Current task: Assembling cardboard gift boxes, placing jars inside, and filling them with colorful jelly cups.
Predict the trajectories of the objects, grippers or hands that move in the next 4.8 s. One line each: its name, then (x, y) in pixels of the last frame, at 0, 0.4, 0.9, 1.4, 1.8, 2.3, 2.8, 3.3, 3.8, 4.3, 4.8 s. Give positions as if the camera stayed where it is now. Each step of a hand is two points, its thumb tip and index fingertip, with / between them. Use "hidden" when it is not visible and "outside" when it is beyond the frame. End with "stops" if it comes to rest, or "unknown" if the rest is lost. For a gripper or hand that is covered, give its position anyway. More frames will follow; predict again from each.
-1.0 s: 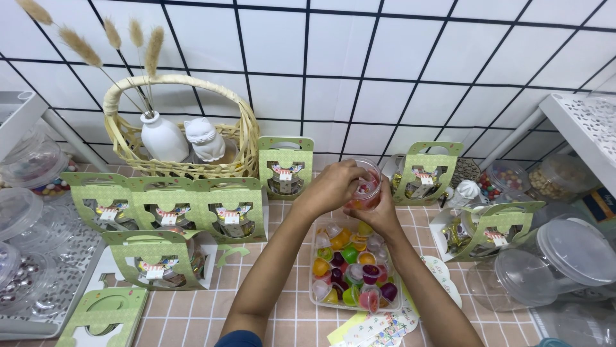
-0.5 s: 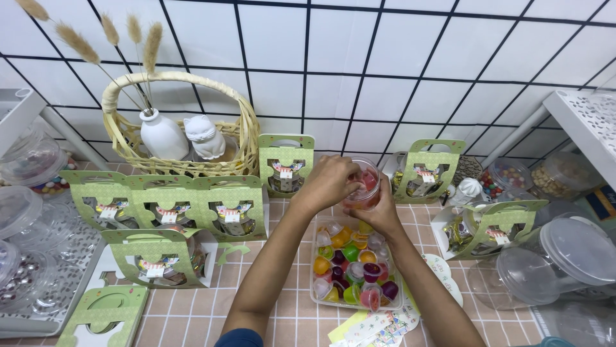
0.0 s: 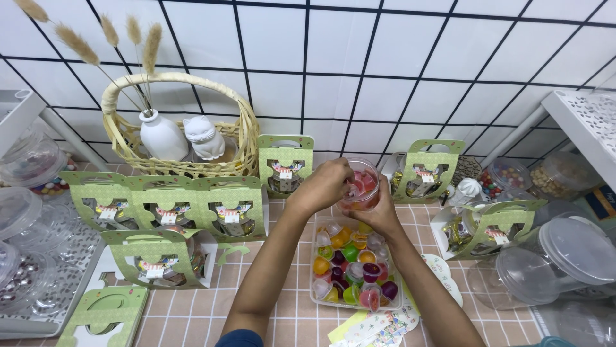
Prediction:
clear plastic jar: (359, 187) (361, 186) (359, 188) (361, 187) (366, 185) (363, 188) (367, 185) (370, 180) (372, 182) (365, 188) (363, 188)
translucent white jelly cup: (333, 228) (333, 228) (333, 228) (333, 228) (333, 228) (333, 228) (333, 228) (343, 221) (354, 213) (360, 189) (365, 195)
left hand: (349, 189)/(352, 186) (359, 191)/(363, 191) (356, 193)/(358, 194) (374, 190)/(358, 200) (368, 198)/(364, 193) (360, 207)/(369, 159) (362, 205)/(363, 154) (347, 229)/(349, 216) (346, 204)/(354, 200) (356, 182)/(358, 181) (350, 196)/(353, 197)
right hand: (344, 214)/(369, 171) (343, 214)/(368, 173) (343, 215)/(367, 174) (342, 216)/(366, 173) (346, 213)/(367, 171) (351, 218)/(368, 172) (345, 208)/(375, 169) (351, 199)/(391, 168) (352, 199)/(389, 168) (345, 208)/(377, 169) (345, 213)/(374, 171)

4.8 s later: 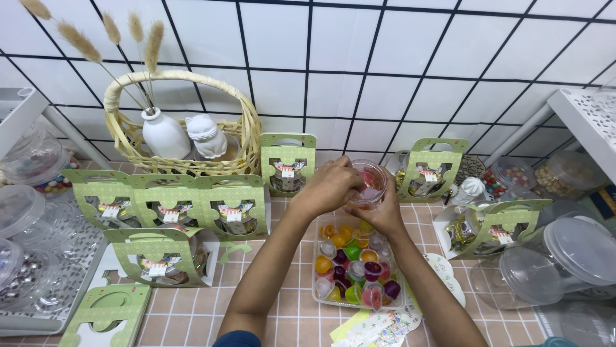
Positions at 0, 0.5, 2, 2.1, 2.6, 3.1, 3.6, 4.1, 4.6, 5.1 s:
translucent white jelly cup: (368, 194) (370, 195) (366, 189) (364, 187) (375, 180) (382, 179) (382, 179) (371, 187) (367, 189) (365, 191)
translucent white jelly cup: (327, 249) (327, 249) (327, 249) (327, 249) (327, 249) (341, 229) (354, 209) (348, 197) stops
left hand: (353, 194)/(355, 196) (359, 194)/(359, 194) (366, 207)/(368, 159) (367, 205)/(364, 157) (350, 226)/(354, 215) (338, 246)/(343, 237) (350, 207)/(359, 197) (337, 187)/(351, 190) (346, 186)/(343, 185) (342, 191)/(339, 189)

